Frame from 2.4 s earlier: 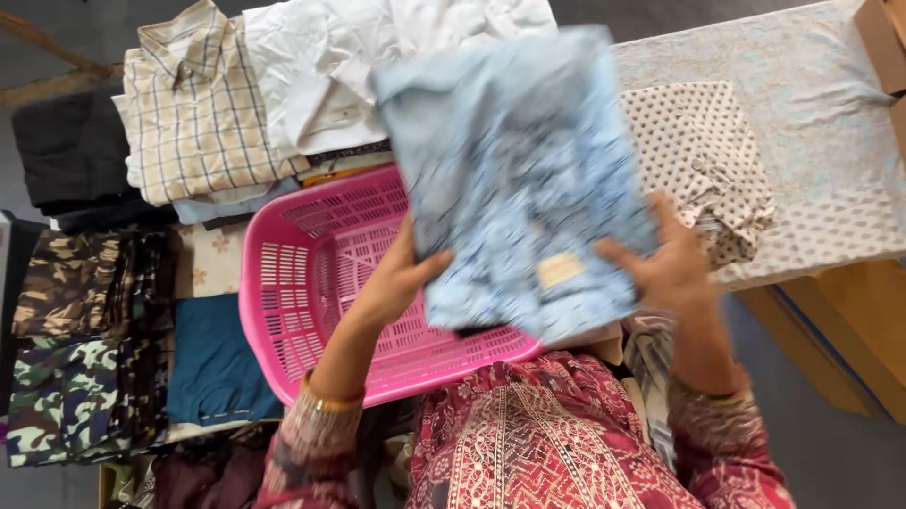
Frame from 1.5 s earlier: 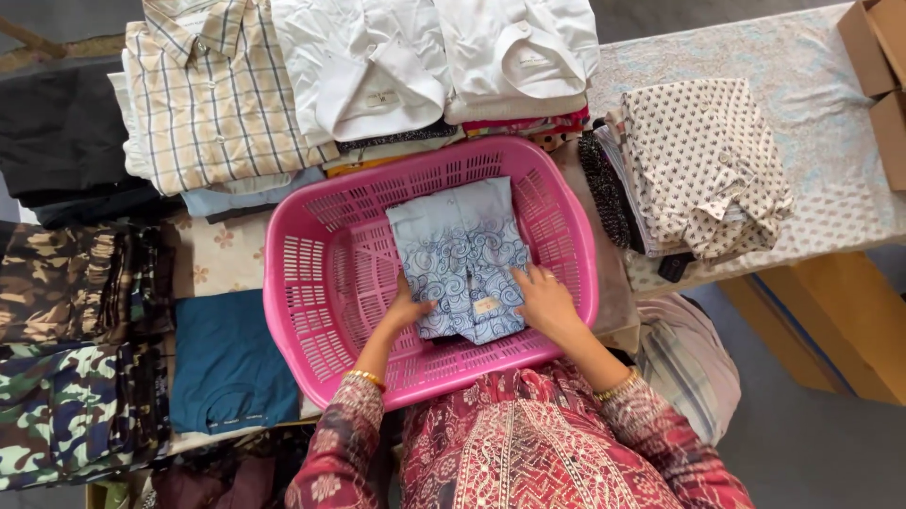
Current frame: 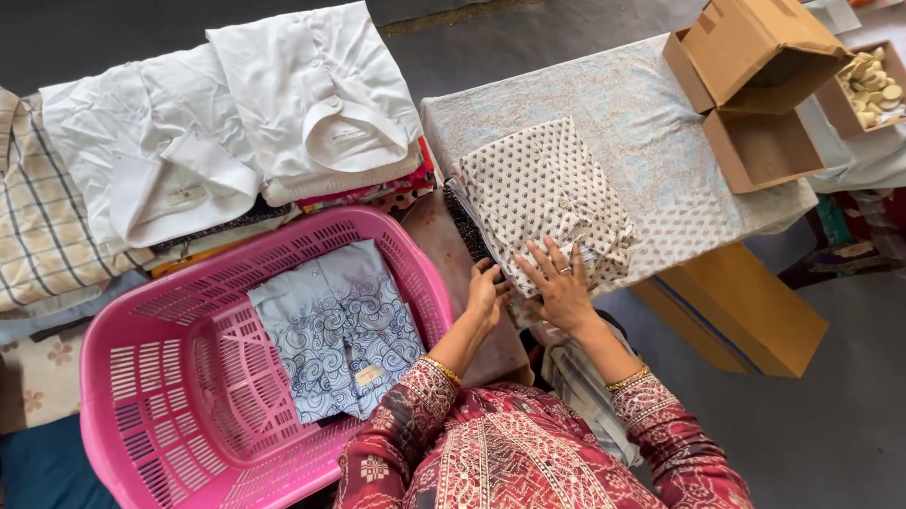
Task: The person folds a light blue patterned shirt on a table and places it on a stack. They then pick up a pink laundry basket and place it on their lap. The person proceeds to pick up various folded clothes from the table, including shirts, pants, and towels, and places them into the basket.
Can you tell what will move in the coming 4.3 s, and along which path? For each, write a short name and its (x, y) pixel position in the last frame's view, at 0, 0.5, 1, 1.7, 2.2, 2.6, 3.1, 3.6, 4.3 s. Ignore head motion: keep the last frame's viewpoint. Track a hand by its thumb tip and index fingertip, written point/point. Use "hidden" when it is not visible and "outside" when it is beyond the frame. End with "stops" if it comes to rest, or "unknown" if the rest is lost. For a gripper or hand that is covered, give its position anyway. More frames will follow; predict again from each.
cream dotted shirt bundle: (545, 202) (545, 202) (546, 207) (537, 214) (565, 222) (571, 222) (584, 224) (534, 230) (517, 226)
left hand: (496, 266)/(492, 259) (494, 267)/(495, 261) (487, 227)/(483, 230) (477, 172)/(464, 178) (513, 197)/(514, 170) (533, 212)/(538, 184) (537, 222)/(551, 196) (469, 226)/(444, 201) (462, 236)/(431, 205)
right hand: (520, 303)/(516, 258) (555, 273)/(533, 253) (554, 278)/(531, 257) (624, 232)/(618, 236) (614, 236)/(621, 231) (611, 233)/(626, 226) (625, 240)/(640, 226) (590, 245)/(610, 227) (587, 248)/(608, 230)

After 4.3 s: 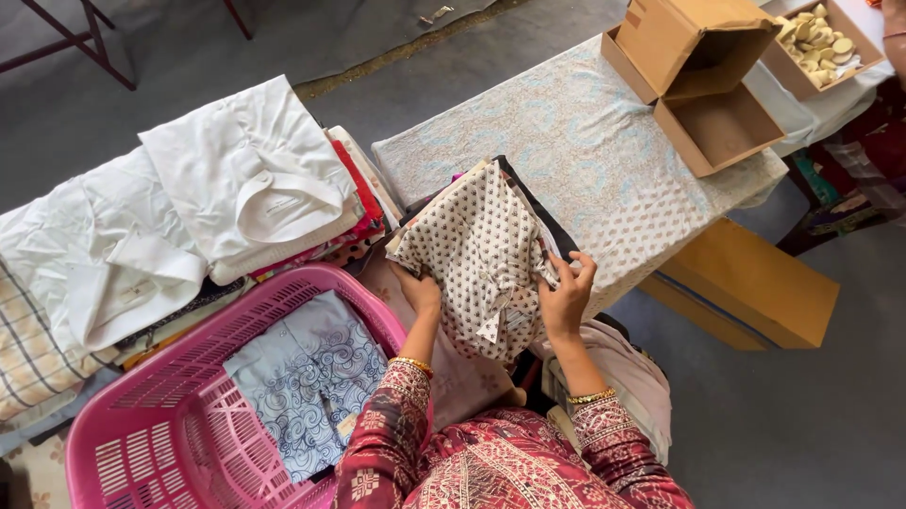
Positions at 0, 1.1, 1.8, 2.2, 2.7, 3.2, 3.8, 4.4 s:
cream dotted shirt bundle: (474, 259) (206, 450) (219, 452) (229, 447) (220, 451) stops
black collared shirt: (545, 212) (545, 212) (545, 212) (545, 212) (545, 212) (513, 218) (511, 219) (505, 226)
left hand: (424, 276)/(388, 252) (97, 467)/(54, 444) (182, 420)/(166, 396) (197, 412)/(172, 385) (248, 393)/(241, 376) (434, 292)/(445, 287) (453, 258)/(447, 246) (479, 249)/(450, 226)
right hand: (537, 274)/(554, 254) (269, 472)/(273, 434) outside/(224, 483) outside/(242, 480) (420, 329)/(409, 272) (497, 262)/(485, 237) (503, 265)/(494, 240) (567, 239)/(581, 231)

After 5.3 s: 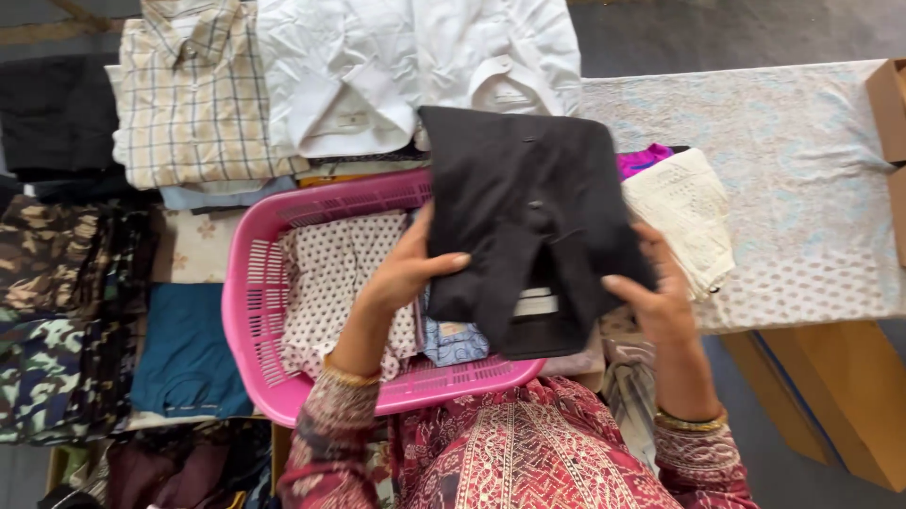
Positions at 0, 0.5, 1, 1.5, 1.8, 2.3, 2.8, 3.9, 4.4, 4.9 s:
black collared shirt: (527, 226) (429, 285) (430, 287) (431, 279) (424, 351) stops
white band-collar shirt: (498, 54) (498, 54) (498, 54) (498, 54) (498, 54) (498, 54) (489, 39) (442, 269) (441, 262) (441, 269)
left hand: (470, 264)/(459, 190) (405, 319)/(390, 276) (418, 263)/(408, 227) (346, 250)/(345, 219) (364, 322)/(366, 264) (386, 290)/(395, 244) (447, 154)/(467, 149) (397, 258)/(391, 235) (412, 231)/(384, 204) (429, 248)/(422, 223)
right hand: (609, 283)/(628, 230) (498, 315)/(479, 282) (444, 285)/(449, 233) (412, 302)/(420, 251) (404, 341)/(408, 278) (470, 191)/(475, 154) (510, 104)/(498, 74) (470, 326)/(451, 315) (466, 298)/(473, 250) (466, 307)/(466, 271)

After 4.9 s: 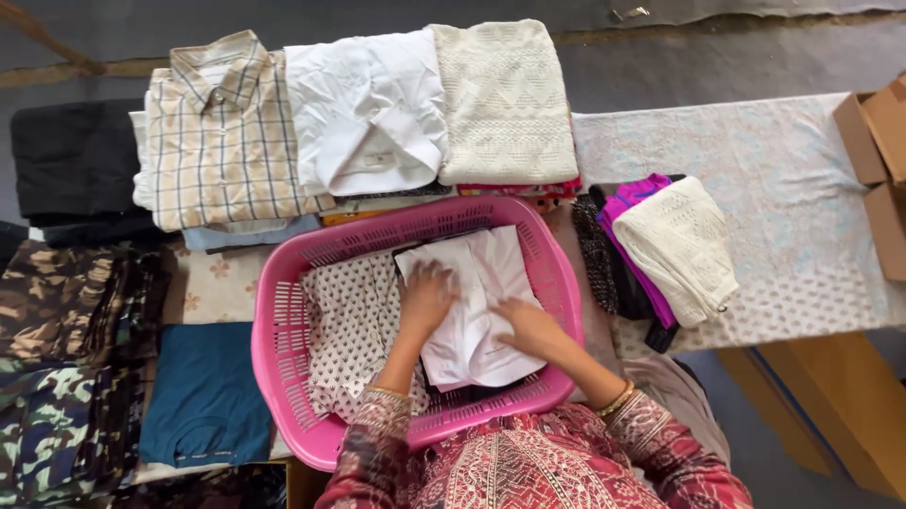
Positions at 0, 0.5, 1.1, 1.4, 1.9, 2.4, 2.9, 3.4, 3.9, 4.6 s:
white pointed-collar shirt: (367, 113) (373, 103) (366, 222) (375, 324) (364, 331) stops
beige plaid shirt: (224, 137) (224, 137) (224, 137) (224, 137) (224, 137) (224, 137) (236, 135) (243, 130) (283, 232) (485, 305)
left hand: (453, 285)/(443, 260) (317, 154)/(306, 148) (310, 275)/(299, 245) (338, 381)/(325, 350) (365, 374)/(355, 301) (339, 355)/(320, 301) (212, 210)/(195, 203) (195, 155)/(200, 154) (219, 242)/(246, 227) (432, 308)/(434, 291)
right hand: (494, 340)/(490, 304) (432, 129)/(450, 99) (436, 240)/(440, 211) (432, 349)/(439, 326) (410, 377)/(397, 314) (437, 345)/(426, 301) (342, 204)/(354, 189) (345, 162)/(355, 163) (388, 237)/(383, 194) (547, 329)/(543, 291)

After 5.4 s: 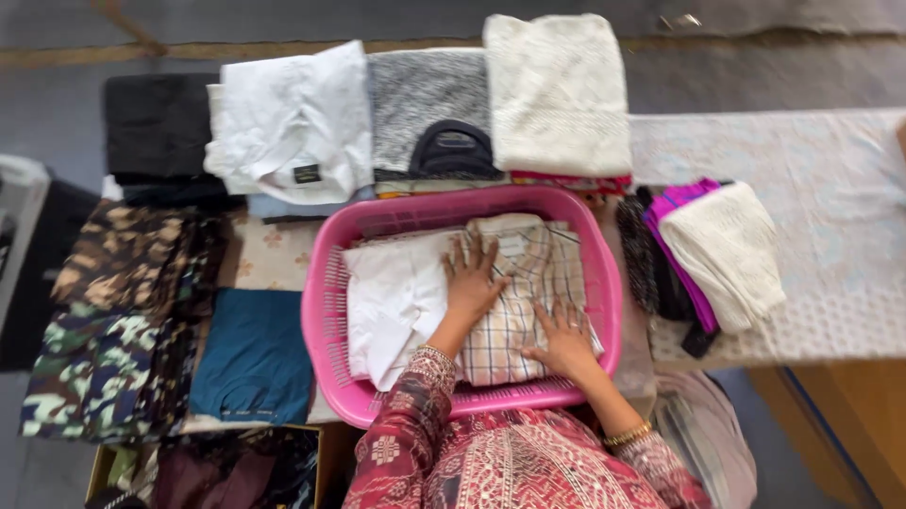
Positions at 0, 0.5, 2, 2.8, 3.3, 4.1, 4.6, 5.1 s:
white black-label shirt bundled with blue shirt: (294, 124) (294, 124) (301, 137) (298, 147) (288, 135) (386, 282) (397, 319) (393, 314)
left hand: (510, 279)/(493, 239) (282, 205)/(267, 196) (265, 162)/(262, 161) (274, 177)/(276, 178) (264, 161)/(272, 151) (363, 322)/(349, 290) (364, 342)/(336, 302) (412, 301)/(391, 261)
right hand: (524, 352)/(538, 302) (411, 250)/(408, 223) (352, 160)/(374, 142) (363, 186)/(388, 165) (351, 168)/(364, 155) (449, 322)/(470, 296) (464, 354)/(481, 309) (421, 342)/(425, 289)

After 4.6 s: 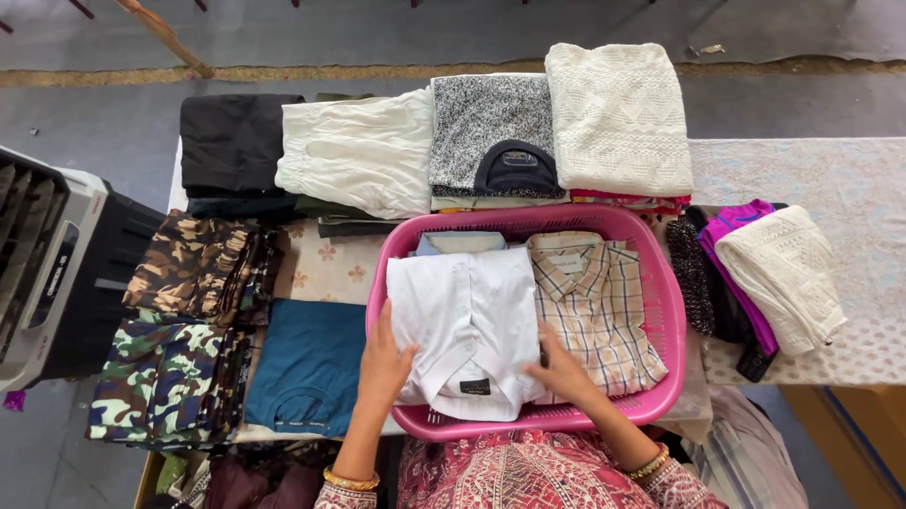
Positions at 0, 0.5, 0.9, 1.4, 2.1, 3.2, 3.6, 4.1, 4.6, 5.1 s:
cream elastic-waist garment: (357, 153) (357, 153) (357, 153) (373, 150) (377, 138) (429, 118) (357, 147) (316, 157) (282, 319) (303, 356)
left hand: (421, 350)/(394, 309) (466, 312)/(446, 270) (418, 274)/(404, 247) (339, 185)/(331, 183) (379, 150)/(352, 136) (438, 148)/(427, 121) (316, 155)/(336, 143) (279, 152)/(309, 141) (228, 318)/(252, 305) (270, 319)/(257, 304)
right hand: (520, 366)/(535, 322) (476, 353)/(481, 300) (485, 351)/(490, 306) (483, 341)/(485, 310) (481, 338)/(479, 312) (476, 334)/(473, 312) (472, 338)/(468, 317) (458, 336)/(453, 311) (353, 319)/(347, 280) (352, 400)/(366, 363)

